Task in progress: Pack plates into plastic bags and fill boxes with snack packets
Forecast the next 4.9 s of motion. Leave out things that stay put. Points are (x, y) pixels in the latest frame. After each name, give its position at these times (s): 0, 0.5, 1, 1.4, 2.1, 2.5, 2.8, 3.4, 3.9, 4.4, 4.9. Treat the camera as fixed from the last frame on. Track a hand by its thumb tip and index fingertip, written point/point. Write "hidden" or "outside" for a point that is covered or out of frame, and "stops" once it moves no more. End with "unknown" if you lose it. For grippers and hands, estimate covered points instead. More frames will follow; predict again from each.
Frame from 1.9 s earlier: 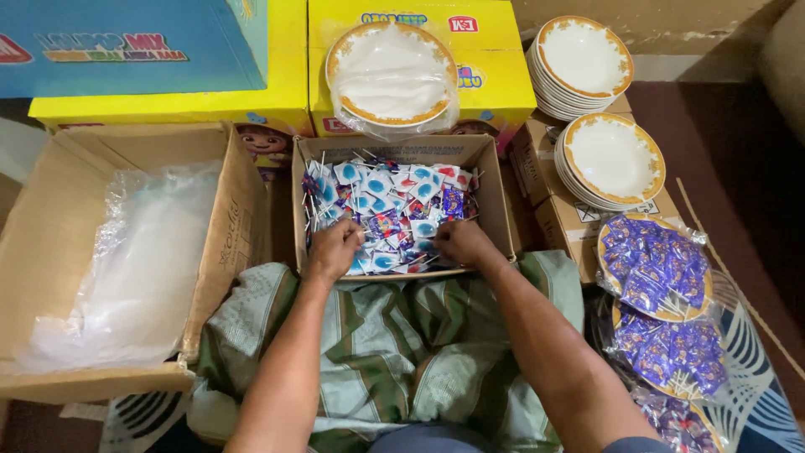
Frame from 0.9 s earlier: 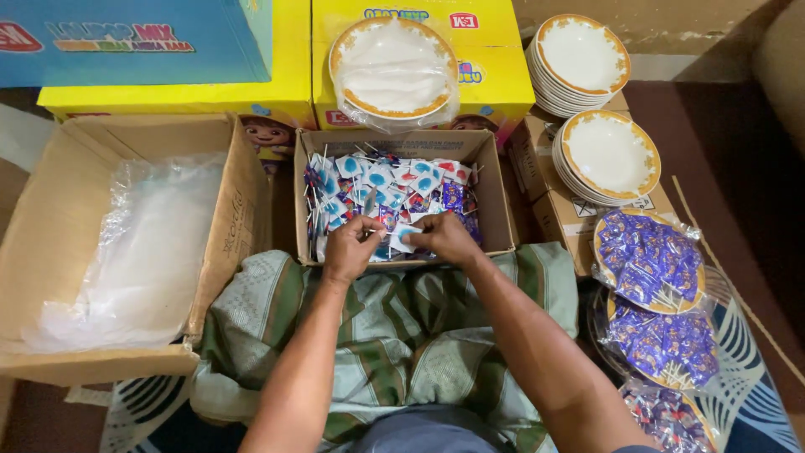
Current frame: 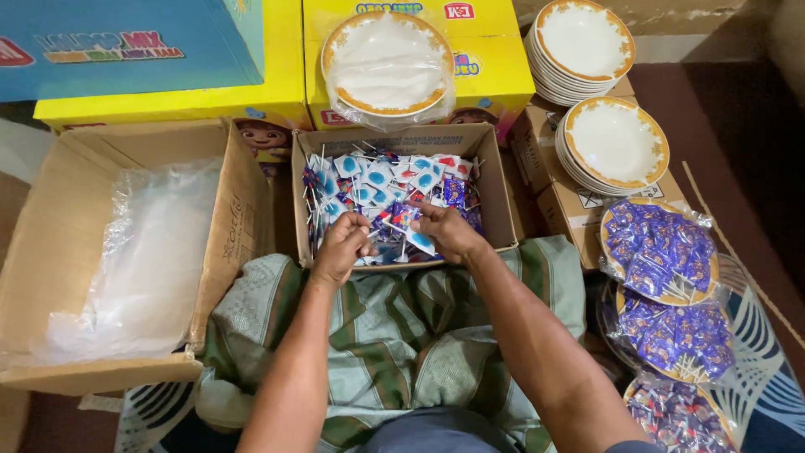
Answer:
bunch of purple-wrapped lollipops: (402, 224) (403, 223) (387, 214) (377, 217) (385, 218) (390, 216) (386, 219) (374, 202) stops
left hand: (367, 230)/(367, 224) (399, 245)/(393, 251) (378, 234)/(379, 255) (377, 234)/(386, 247) (384, 238)/(392, 244) (385, 238)/(387, 245) (386, 240)/(386, 246) (371, 225)/(377, 226) (372, 223)/(373, 227) (376, 230)/(375, 229) (379, 228)/(382, 226)
right hand: (413, 225)/(410, 205) (408, 222)/(417, 227) (404, 221)/(407, 226) (415, 210)/(417, 202) (386, 218)/(397, 195) (395, 220)/(395, 206) (391, 203)/(391, 200) (440, 209)/(440, 208) (372, 226)/(381, 224) (375, 221)/(383, 223) (372, 221)/(372, 227)

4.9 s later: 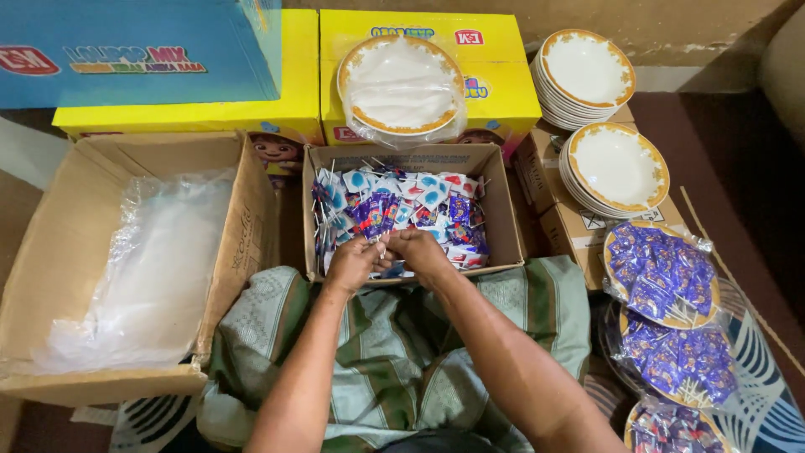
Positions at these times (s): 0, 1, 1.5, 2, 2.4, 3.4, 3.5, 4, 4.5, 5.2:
bunch of purple-wrapped lollipops: (376, 215) (373, 225) (382, 220) (412, 112) (399, 108) stops
left hand: (384, 244)/(387, 243) (369, 227)/(362, 223) (377, 228)/(375, 231) (372, 231)/(376, 237) (375, 232)/(378, 238) (383, 244)/(381, 252) (369, 229)/(372, 245) (367, 242)/(363, 232) (377, 261)/(380, 264) (388, 249)/(393, 246)
right hand: (379, 237)/(379, 243) (388, 250)/(388, 262) (400, 237)/(399, 248) (426, 119)/(423, 137) (430, 132)/(427, 115) (424, 229)/(421, 225) (428, 221)/(420, 222) (425, 233)/(423, 229) (452, 215)/(449, 210) (404, 243)/(412, 255)

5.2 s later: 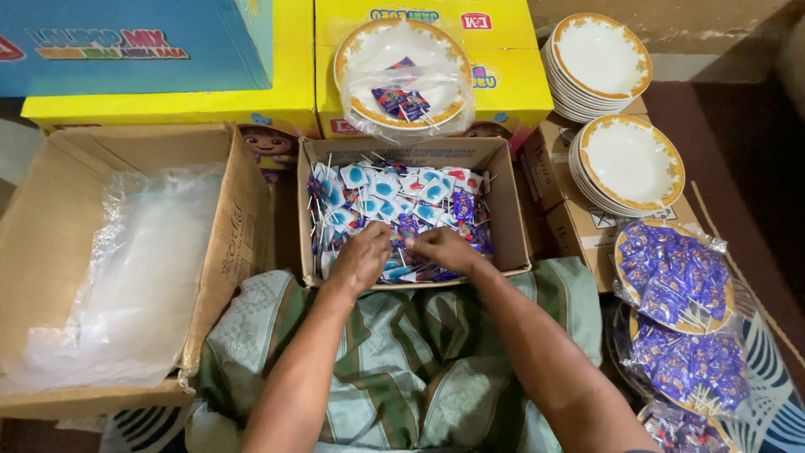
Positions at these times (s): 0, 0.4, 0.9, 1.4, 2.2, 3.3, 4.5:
bunch of purple-wrapped lollipops: (404, 233) (402, 235) (408, 215) (402, 222) (390, 223) (380, 223) (372, 216)
left hand: (388, 251)/(394, 247) (394, 257)/(393, 261) (369, 230)/(368, 223) (389, 238)/(395, 232) (397, 237)/(381, 222) (386, 232)/(375, 224) (372, 226)/(368, 222)
right hand: (405, 244)/(413, 256) (410, 239)/(410, 248) (417, 221)/(415, 225) (403, 235)/(403, 239) (408, 232)/(407, 236) (403, 247)/(402, 243) (390, 235)/(389, 236)

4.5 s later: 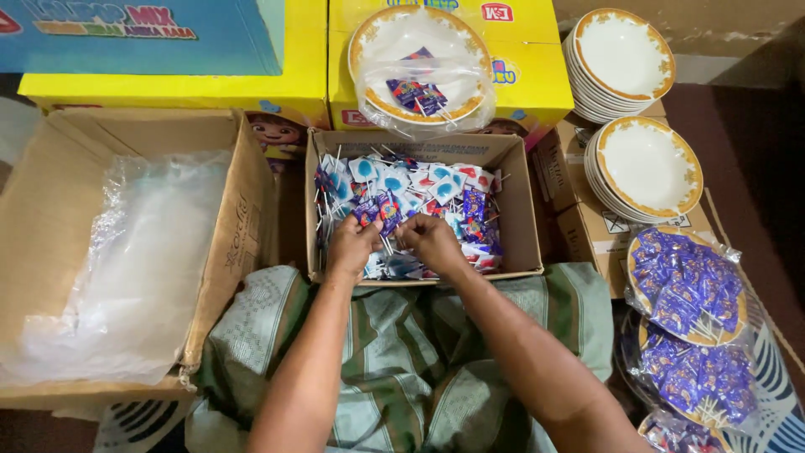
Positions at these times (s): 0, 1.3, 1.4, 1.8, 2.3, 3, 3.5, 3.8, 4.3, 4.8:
bunch of purple-wrapped lollipops: (379, 211) (401, 186) (411, 166) (429, 97) (416, 94) (418, 82) stops
bunch of purple-wrapped lollipops: hidden hidden hidden hidden hidden hidden hidden hidden (384, 209) (360, 222)
left hand: (378, 222)/(374, 217) (401, 206)/(388, 193) (413, 187)/(400, 176) (410, 118)/(403, 115) (363, 217)/(364, 217) (358, 227)/(362, 228) (359, 255)/(341, 223) (360, 255)/(355, 232) (355, 210)/(347, 212) (341, 239)/(342, 243)
right hand: (397, 233)/(396, 234) (412, 217)/(411, 220) (426, 197)/(424, 201) (455, 114)/(454, 119) (418, 128)/(418, 115) (433, 198)/(433, 203) (423, 234)/(430, 236) (425, 229)/(432, 230) (403, 232)/(397, 230) (382, 243)/(384, 245)

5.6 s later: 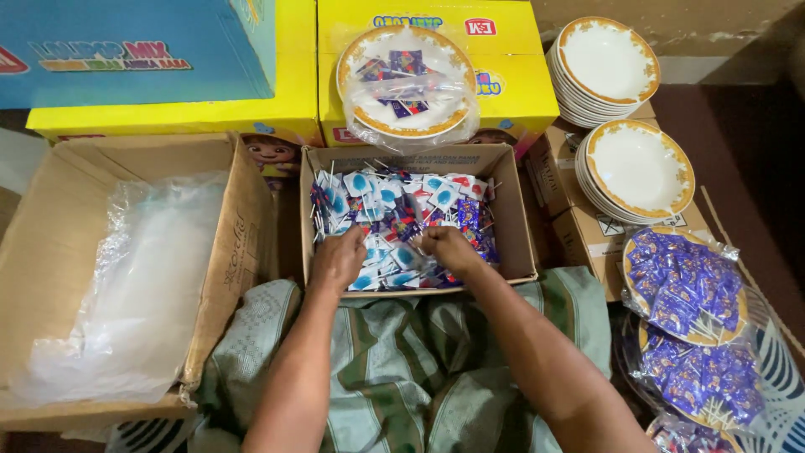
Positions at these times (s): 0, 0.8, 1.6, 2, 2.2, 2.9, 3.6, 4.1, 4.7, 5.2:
bunch of purple-wrapped lollipops: (400, 230) (390, 223) (389, 229) (389, 231) (386, 239) (375, 233) (388, 234) (388, 231) (387, 219) (386, 220)
left hand: (359, 247)/(361, 243) (363, 248)/(363, 227) (386, 244)/(379, 235) (380, 239)/(375, 235) (379, 240)/(373, 237) (375, 233)/(369, 231) (384, 243)/(378, 229) (379, 242)/(371, 230) (372, 228)/(367, 220) (372, 229)/(367, 222)
right hand: (423, 240)/(422, 251) (414, 235)/(417, 245) (400, 255)/(401, 264) (403, 246)/(399, 259) (402, 251)/(401, 261) (402, 251)/(400, 251) (399, 262)/(398, 266) (404, 251)/(401, 255) (404, 240)/(402, 249) (402, 243)/(400, 253)

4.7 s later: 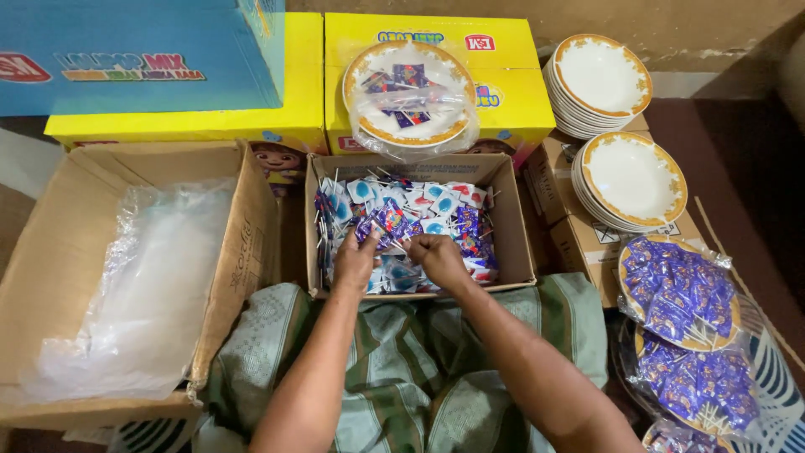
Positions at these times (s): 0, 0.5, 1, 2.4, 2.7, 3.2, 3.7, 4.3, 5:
white plate with gold rim: (409, 93) (409, 93) (409, 93) (418, 146) (413, 99) (419, 89) (399, 87) stops
clear plastic bag: (413, 106) (413, 106) (413, 106) (419, 157) (414, 113) (417, 98) (407, 102) (419, 108) (419, 108)
bunch of purple-wrapped lollipops: (389, 225) (388, 226) (421, 120) (405, 153) (394, 115) (408, 110) stops
left hand: (374, 234)/(369, 226) (374, 234)/(369, 228) (375, 238)/(363, 228) (382, 253)/(367, 238) (390, 196)/(383, 188) (375, 120)/(333, 116) (358, 133)/(353, 134) (369, 209)/(365, 213) (364, 239)/(362, 231)
right hand: (405, 245)/(403, 254) (403, 248)/(402, 257) (441, 143)/(439, 149) (400, 150)/(403, 152) (406, 92)/(401, 95) (444, 145)/(476, 139) (453, 109)/(466, 85) (451, 194)/(450, 198) (430, 239)/(434, 236)

